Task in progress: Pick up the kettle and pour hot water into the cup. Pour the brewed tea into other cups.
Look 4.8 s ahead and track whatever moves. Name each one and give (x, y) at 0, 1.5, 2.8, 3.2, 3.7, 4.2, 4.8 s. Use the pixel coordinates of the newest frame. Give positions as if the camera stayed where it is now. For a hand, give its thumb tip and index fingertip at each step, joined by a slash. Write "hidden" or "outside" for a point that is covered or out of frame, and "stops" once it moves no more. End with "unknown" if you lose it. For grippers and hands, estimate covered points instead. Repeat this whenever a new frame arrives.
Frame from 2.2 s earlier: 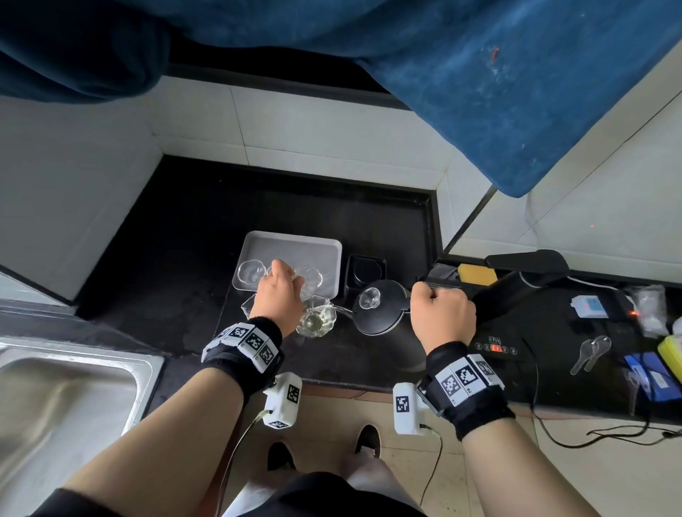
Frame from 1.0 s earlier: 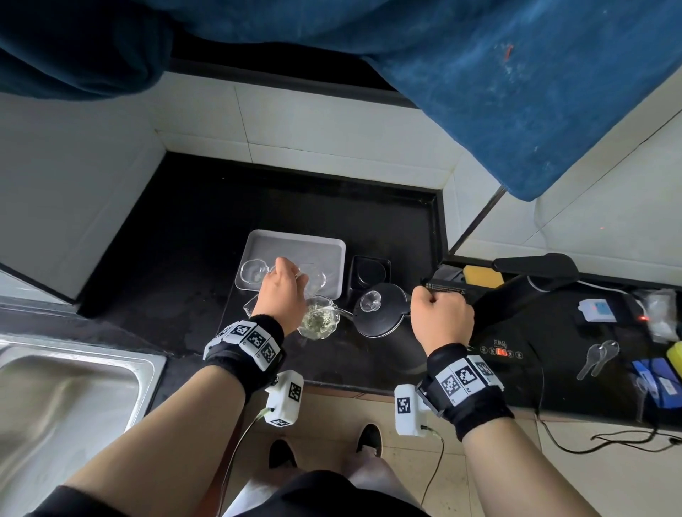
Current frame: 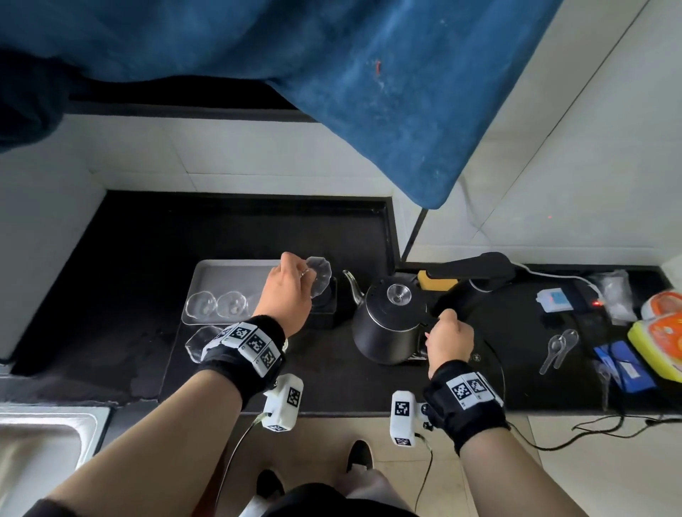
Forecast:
black gooseneck kettle: (390, 320) (242, 328) (334, 311) stops
glass gaiwan lid with knob: (317, 274) (257, 321) (291, 360) (291, 363) (291, 351) (292, 340) (293, 339)
left hand: (305, 272)/(301, 273) (250, 317)/(245, 319) (247, 351)/(263, 336) (253, 364)/(268, 340) (271, 373)/(272, 327) (277, 360)/(275, 321) (275, 358)/(277, 323)
right hand: (442, 320)/(434, 335) (322, 326)/(318, 325) (284, 366)/(292, 359) (289, 368)/(295, 360) (287, 355)/(296, 349) (290, 345)/(298, 339) (291, 340)/(302, 337)

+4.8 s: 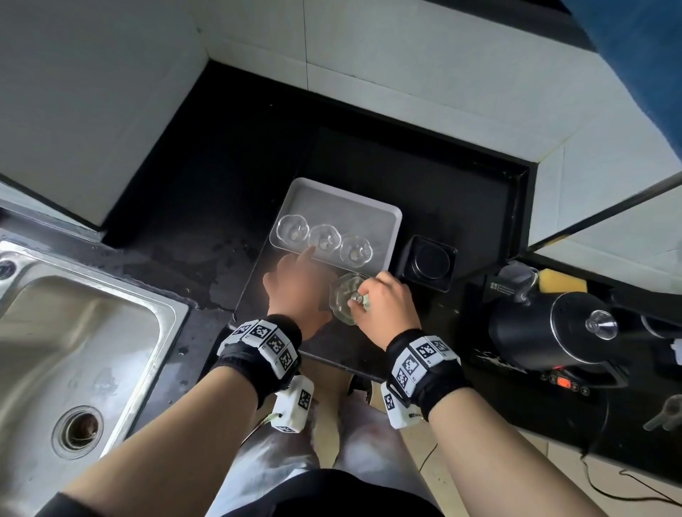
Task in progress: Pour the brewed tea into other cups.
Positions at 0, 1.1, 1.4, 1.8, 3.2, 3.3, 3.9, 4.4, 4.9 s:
glass gaiwan lid with knob: (354, 298) (350, 304) (348, 308) (343, 304) (366, 306) (368, 303) (372, 306) (372, 306) (356, 298)
glass gaiwan bowl with tea leaves: (348, 301) (348, 301) (348, 301) (348, 301) (348, 301) (348, 301) (386, 306) (380, 305) (368, 304)
faceted glass tea pitcher: hidden hidden hidden hidden hidden hidden (338, 283) (327, 281) (278, 282)
left hand: (331, 316)/(336, 277) (332, 320)/(334, 285) (332, 325)/(332, 290) (329, 321)/(330, 285) (348, 321)/(352, 285) (349, 319)/(352, 283) (332, 313)/(336, 260) (318, 308)/(325, 261) (355, 300)/(355, 287)
right hand: (352, 300)/(363, 297) (358, 309)/(349, 298) (357, 316)/(347, 305) (355, 305)/(351, 298) (367, 307)/(374, 301) (367, 306)/(374, 299) (362, 334)/(380, 284) (367, 332)/(384, 282) (355, 333)/(372, 281)

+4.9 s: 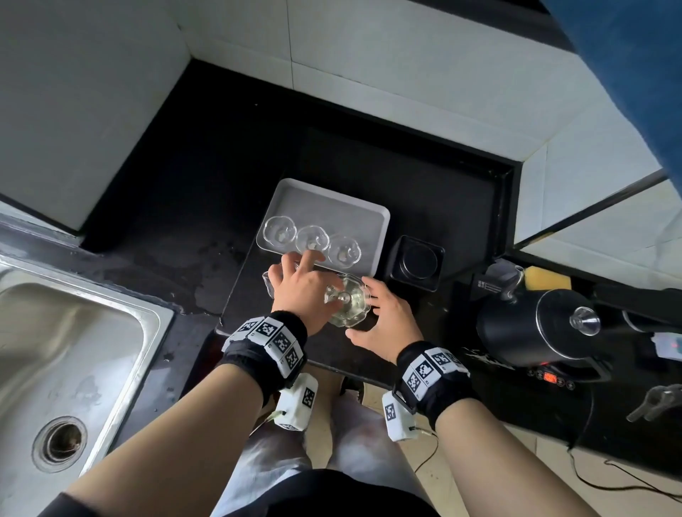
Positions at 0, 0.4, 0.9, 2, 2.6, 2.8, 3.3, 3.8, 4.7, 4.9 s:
glass gaiwan lid with knob: (344, 298) (336, 297) (332, 300) (326, 289) (325, 297) (326, 299) (331, 306) (334, 303) (332, 309) (333, 311)
glass gaiwan bowl with tea leaves: (348, 304) (342, 302) (338, 304) (319, 313) stops
faceted glass tea pitcher: (273, 284) (273, 284) (273, 284) (273, 284) (273, 284) (273, 284) (279, 291) (282, 286) (281, 293) (282, 296)
left hand: (344, 301)/(343, 288) (339, 302)/(336, 287) (328, 304)/(337, 289) (308, 287)/(326, 261) (305, 277)/(315, 274) (300, 275)/(315, 273) (287, 302)/(301, 266) (294, 313)/(293, 264) (283, 313)/(287, 267) (283, 316)/(288, 269)
right hand: (345, 333)/(360, 280) (334, 331)/(351, 279) (334, 333)/(345, 281) (333, 298)/(332, 277) (325, 305)/(324, 290) (325, 305)/(329, 291) (327, 308)/(340, 302) (331, 307)/(345, 300) (333, 315)/(340, 308) (333, 318)/(340, 311)

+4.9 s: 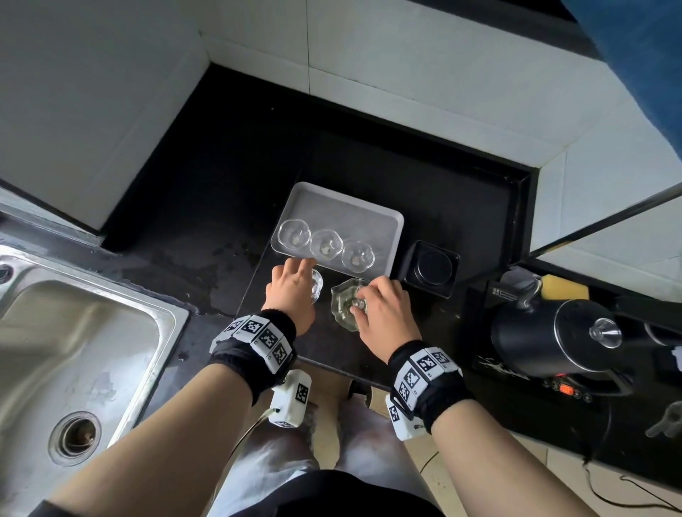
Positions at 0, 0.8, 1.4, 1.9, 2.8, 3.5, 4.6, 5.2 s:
glass gaiwan lid with knob: (355, 303) (352, 298) (346, 290) (348, 282) (333, 275) (329, 284) (321, 288) (321, 291)
glass gaiwan bowl with tea leaves: (351, 306) (345, 304) (334, 297) (334, 291) (315, 285) (314, 295) (310, 299) (309, 302)
faceted glass tea pitcher: (309, 285) (302, 280) (291, 275) (289, 268) (285, 273) (294, 279) (298, 283) (298, 287)
left hand: (305, 305)/(312, 258) (300, 300)/(307, 251) (296, 299)/(288, 247) (299, 292)/(282, 242) (287, 301)/(277, 250) (278, 292)/(279, 257) (266, 303)/(272, 281) (275, 297)/(282, 274)
right hand: (355, 309)/(362, 303) (345, 312)/(359, 293) (339, 325)/(340, 290) (337, 316)/(351, 291) (331, 306)/(339, 276) (335, 313)/(334, 280) (333, 316)/(328, 279) (333, 317)/(327, 280)

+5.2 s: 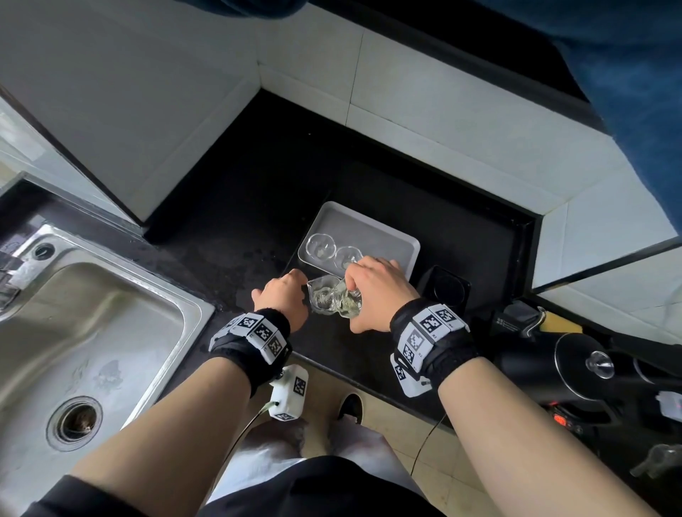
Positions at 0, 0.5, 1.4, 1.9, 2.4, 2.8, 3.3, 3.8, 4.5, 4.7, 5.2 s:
glass gaiwan lid with knob: (345, 300) (343, 297) (340, 293) (339, 293) (346, 293) (357, 294) (373, 300) (378, 299) (391, 274) (399, 268) (409, 276)
glass gaiwan bowl with tea leaves: (351, 303) (348, 300) (346, 296) (345, 297) (350, 296) (361, 297) (377, 304) (380, 302) (394, 278) (400, 271) (409, 279)
faceted glass tea pitcher: (325, 294) (323, 294) (324, 290) (323, 289) (330, 288) (340, 289) (351, 295) (355, 295) (355, 270) (351, 264) (355, 254)
left hand: (297, 303)/(304, 282) (303, 300)/(303, 281) (312, 297)/(312, 273) (315, 295)/(313, 272) (322, 293)/(320, 271) (329, 295)/(328, 272) (337, 300)/(337, 277) (340, 300)/(339, 279) (341, 279)/(335, 255) (335, 278)/(331, 245) (348, 276)/(341, 232)
right hand: (353, 325)/(352, 290) (351, 322)/(349, 289) (349, 320)/(347, 285) (350, 319)/(347, 283) (352, 317)/(351, 279) (358, 316)/(359, 280) (366, 323)/(370, 288) (370, 320)/(372, 290) (373, 299)/(379, 268) (375, 295)/(390, 266) (391, 309)/(406, 277)

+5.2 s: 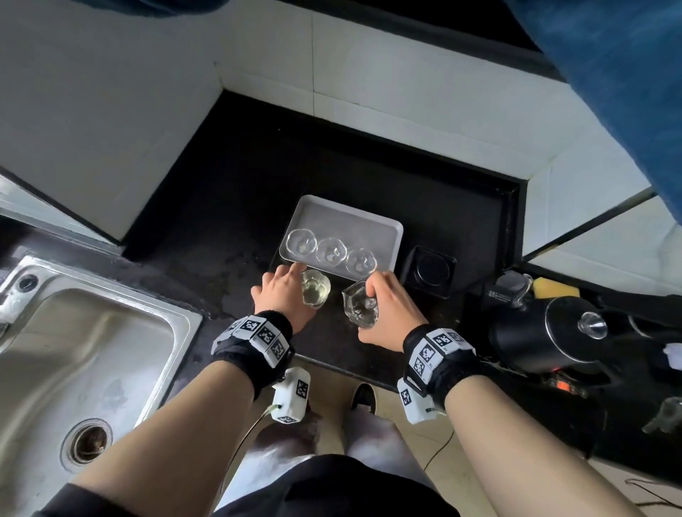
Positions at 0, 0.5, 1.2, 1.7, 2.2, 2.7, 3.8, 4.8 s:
glass gaiwan lid with knob: (361, 303) (366, 307) (355, 335) stops
glass gaiwan bowl with tea leaves: (361, 306) (366, 310) (355, 338) stops
faceted glass tea pitcher: (312, 288) (317, 288) (330, 294) (349, 287) (359, 283) (362, 287) (359, 287) (349, 280)
left hand: (316, 307)/(303, 265) (324, 307)/(315, 265) (341, 318)/(331, 273) (355, 313)/(354, 266) (311, 283)/(321, 267) (306, 292)/(320, 282) (297, 290)/(309, 268) (282, 285)/(295, 262)
right hand: (364, 332)/(372, 298) (370, 336)/(375, 304) (338, 321)/(352, 273) (343, 314)/(354, 274) (347, 300)/(366, 265) (349, 302)/(366, 270) (359, 301)/(363, 269) (356, 295)/(355, 266)

